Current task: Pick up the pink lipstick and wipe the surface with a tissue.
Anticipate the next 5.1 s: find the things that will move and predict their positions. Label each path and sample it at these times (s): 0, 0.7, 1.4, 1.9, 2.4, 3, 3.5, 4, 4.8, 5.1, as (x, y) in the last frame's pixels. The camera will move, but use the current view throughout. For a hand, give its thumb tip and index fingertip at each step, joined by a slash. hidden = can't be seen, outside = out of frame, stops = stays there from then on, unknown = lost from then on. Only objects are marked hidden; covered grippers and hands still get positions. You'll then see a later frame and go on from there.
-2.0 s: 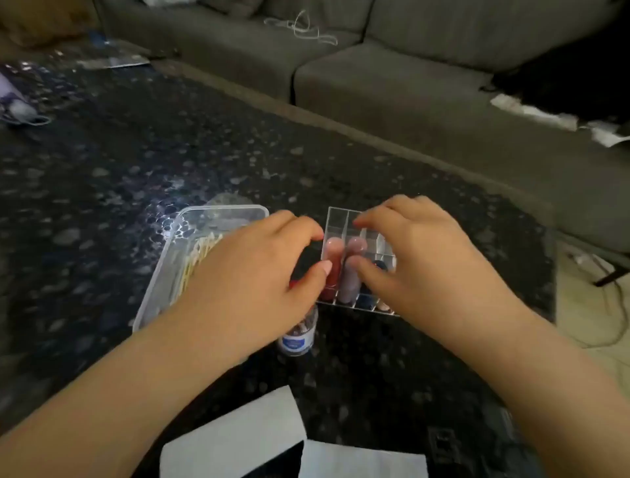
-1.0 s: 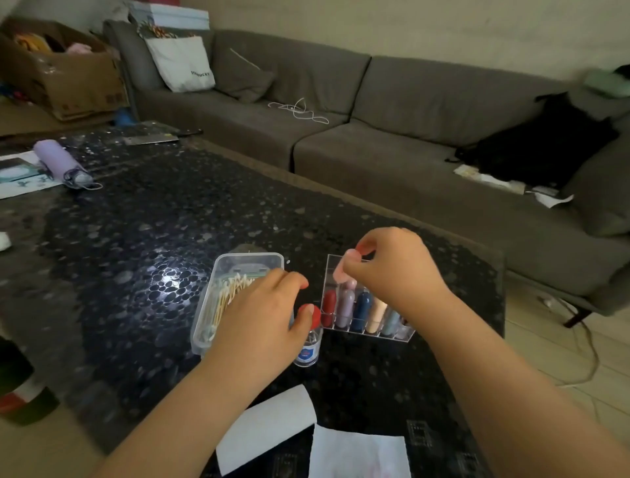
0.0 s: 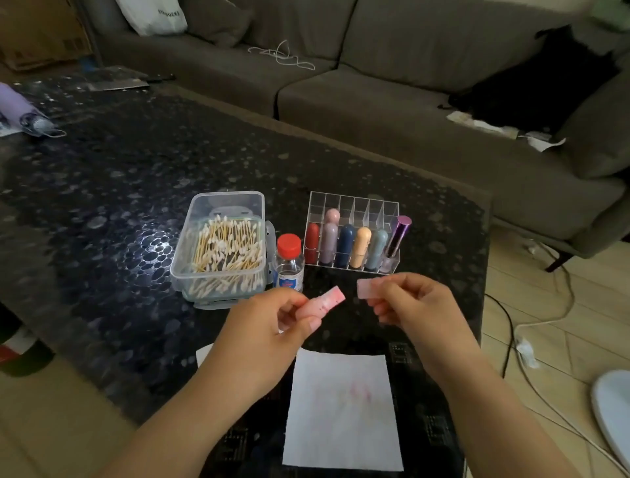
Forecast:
pink lipstick: (319, 305) (307, 293) (346, 307) (345, 311) (343, 311) (348, 299) (311, 283) (296, 292) (369, 276) (378, 273)
pink lipstick cap: (369, 288) (344, 299) (344, 299) (344, 299) (344, 299) (344, 299) (344, 299) (344, 299) hidden hidden
stained white tissue: (342, 410) (342, 410) (342, 410) (342, 410) (342, 410) (342, 410) (342, 410) (342, 410) (378, 316) (392, 308)
left hand: (318, 313)/(318, 306) (309, 302)/(320, 297) (344, 322)/(355, 321) (344, 312)/(358, 326) (327, 299)/(359, 320) (355, 327)/(350, 316) (317, 307)/(323, 295) (308, 313)/(306, 304) (376, 307)/(378, 295) (393, 306)/(391, 287)
right hand: (372, 283)/(368, 284) (347, 290)/(341, 271) (361, 294)/(345, 283) (363, 296)/(344, 283) (364, 295)/(344, 283) (363, 291)/(341, 283) (347, 297)/(337, 274) (349, 335)/(355, 316) (391, 272)/(385, 281) (401, 267)/(383, 272)

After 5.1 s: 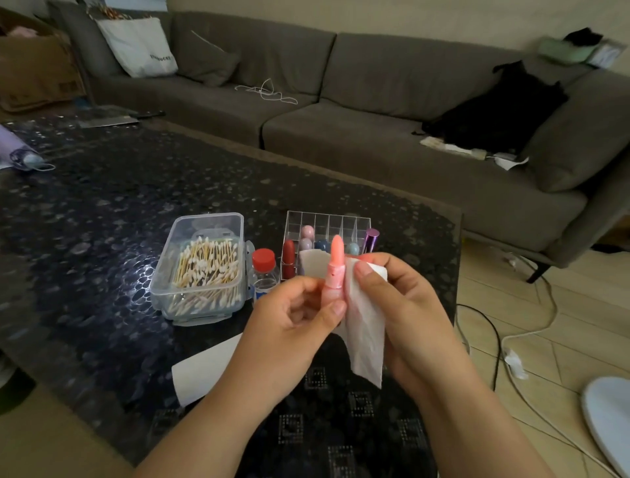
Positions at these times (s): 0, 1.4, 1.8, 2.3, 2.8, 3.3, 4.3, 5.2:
pink lipstick: (335, 274) (359, 252) (357, 252) (360, 254) (340, 276) (337, 274) (344, 272) (354, 274)
stained white tissue: (361, 313) (340, 312) (339, 311) (347, 314) (346, 314) (345, 317) (346, 323) (355, 324)
left hand: (351, 305)/(352, 289) (352, 305)/(353, 292) (345, 295)/(339, 293) (341, 295)/(352, 288) (339, 296)/(339, 288) (336, 302)/(328, 286) (341, 303)/(335, 284) (347, 299)/(340, 294)
right hand: (355, 267)/(340, 273) (352, 259)/(315, 263) (346, 267)/(317, 283) (345, 267)/(319, 271) (345, 269)/(320, 271) (345, 278)/(317, 278) (344, 284)/(318, 270) (352, 282)/(326, 283)

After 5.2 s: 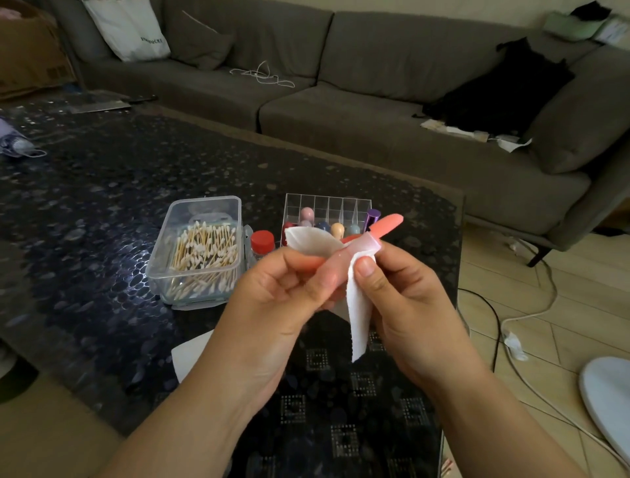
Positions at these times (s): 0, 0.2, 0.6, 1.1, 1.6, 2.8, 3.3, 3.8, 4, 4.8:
pink lipstick: (356, 250) (355, 251) (351, 254) (348, 246) (343, 250) (342, 274) (344, 274) (341, 274) stops
stained white tissue: (357, 301) (357, 303) (352, 303) (358, 310) (360, 321) (347, 356) stops
left hand: (349, 275)/(342, 272) (351, 276)/(340, 269) (341, 288)/(332, 271) (335, 275)/(349, 264) (322, 272)/(347, 281) (330, 294)/(338, 280) (319, 288)/(342, 289) (310, 275)/(338, 283) (308, 272)/(345, 288) (309, 271)/(345, 280)
right hand: (354, 259)/(326, 261) (353, 264)/(324, 265) (350, 262)/(322, 258) (350, 267)/(328, 261) (353, 262)/(332, 268) (376, 250)/(356, 234) (377, 251)/(356, 246) (376, 252)/(355, 246) (371, 248)/(353, 244) (374, 254)/(356, 248)

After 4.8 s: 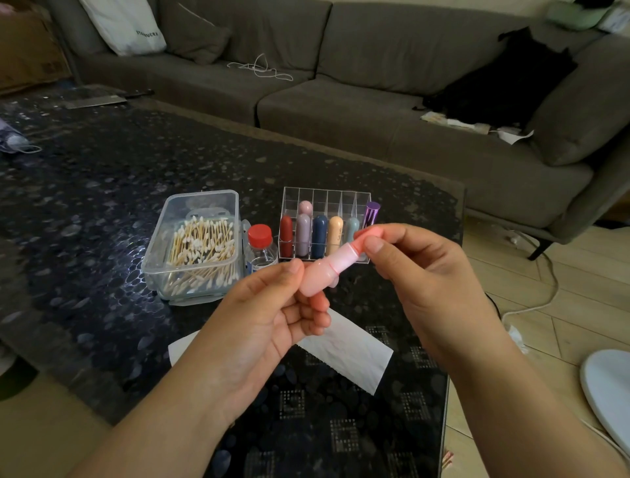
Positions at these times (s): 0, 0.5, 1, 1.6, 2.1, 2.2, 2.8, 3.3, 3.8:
pink lipstick: (335, 264) (333, 263) (328, 252) (303, 239) (303, 244) (313, 247) (344, 260) (375, 275) (374, 288)
left hand: (306, 264)/(344, 273) (307, 259)/(345, 272) (302, 264)/(338, 268) (297, 275)/(315, 257) (310, 279)/(319, 259) (321, 277)/(326, 260) (348, 279)/(343, 271) (372, 274)/(366, 277) (371, 279)/(365, 296)
right hand: (373, 246)/(354, 240) (368, 248)/(354, 238) (367, 242)/(348, 226) (374, 237)/(339, 250) (393, 233)/(351, 242) (400, 231)/(358, 240) (439, 227)/(397, 236) (478, 215)/(435, 222) (466, 221)/(426, 228)

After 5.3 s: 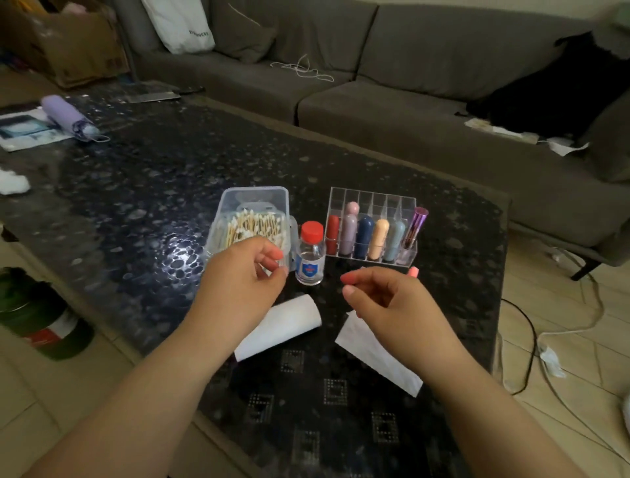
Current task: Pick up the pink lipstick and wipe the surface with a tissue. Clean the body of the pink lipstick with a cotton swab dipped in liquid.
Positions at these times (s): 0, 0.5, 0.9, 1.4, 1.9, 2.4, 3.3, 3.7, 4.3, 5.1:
cotton swab: hidden hidden hidden hidden (363, 219) (352, 206) (353, 204) (349, 194) (347, 190) (349, 172)
small clear bottle with blue label: (310, 262) (310, 262) (310, 262) (310, 262) (310, 259) (319, 251) (319, 253) (313, 252) (312, 251) (305, 242)
red bottle cap: (312, 232) (312, 232) (312, 232) (312, 232) (314, 232) (327, 227) (331, 209) (327, 210) (322, 205) (317, 174)
left hand: (283, 266)/(286, 259) (222, 224)/(224, 215) (221, 219)/(222, 209) (221, 218)/(221, 208) (318, 260)/(303, 228) (338, 250)/(318, 231) (336, 259)/(337, 233) (330, 256)/(327, 230) (330, 253)/(325, 228) (317, 251)/(314, 226)
right hand: (340, 285)/(336, 276) (258, 225)/(247, 225) (266, 234)/(257, 234) (263, 200)/(257, 202) (366, 230)/(359, 224) (321, 216)/(333, 212) (329, 220)/(316, 199) (316, 214)/(332, 215) (311, 210)/(324, 202) (316, 187)/(320, 186)

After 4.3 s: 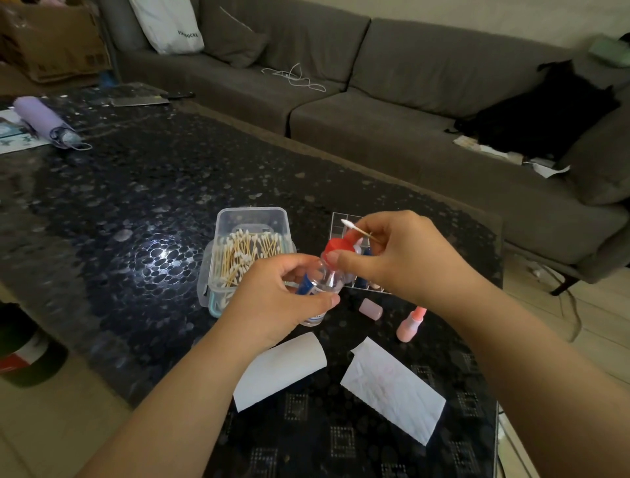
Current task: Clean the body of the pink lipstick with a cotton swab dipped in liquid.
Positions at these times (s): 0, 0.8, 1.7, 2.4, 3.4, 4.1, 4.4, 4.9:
cotton swab: (361, 232) (364, 214) (348, 273) (393, 290) (401, 300) (433, 277) (473, 272) (454, 305)
small clear bottle with blue label: (319, 290) (310, 280) (284, 258) (354, 301) (364, 307) (352, 306) (350, 309) (372, 313)
red bottle cap: (338, 252) (337, 221) (299, 312) stops
left hand: (339, 294)/(333, 265) (326, 293)/(323, 264) (304, 265)/(295, 245) (367, 324)/(365, 274) (370, 324)/(375, 280) (363, 315)/(354, 294) (358, 317)/(343, 272) (407, 335)/(407, 320)
right hand: (323, 253)/(335, 242) (329, 230)/(332, 226) (353, 280)/(346, 284) (416, 293)/(395, 284) (410, 303)/(399, 298) (456, 285)/(443, 283) (473, 290)/(468, 289) (451, 326)/(448, 318)

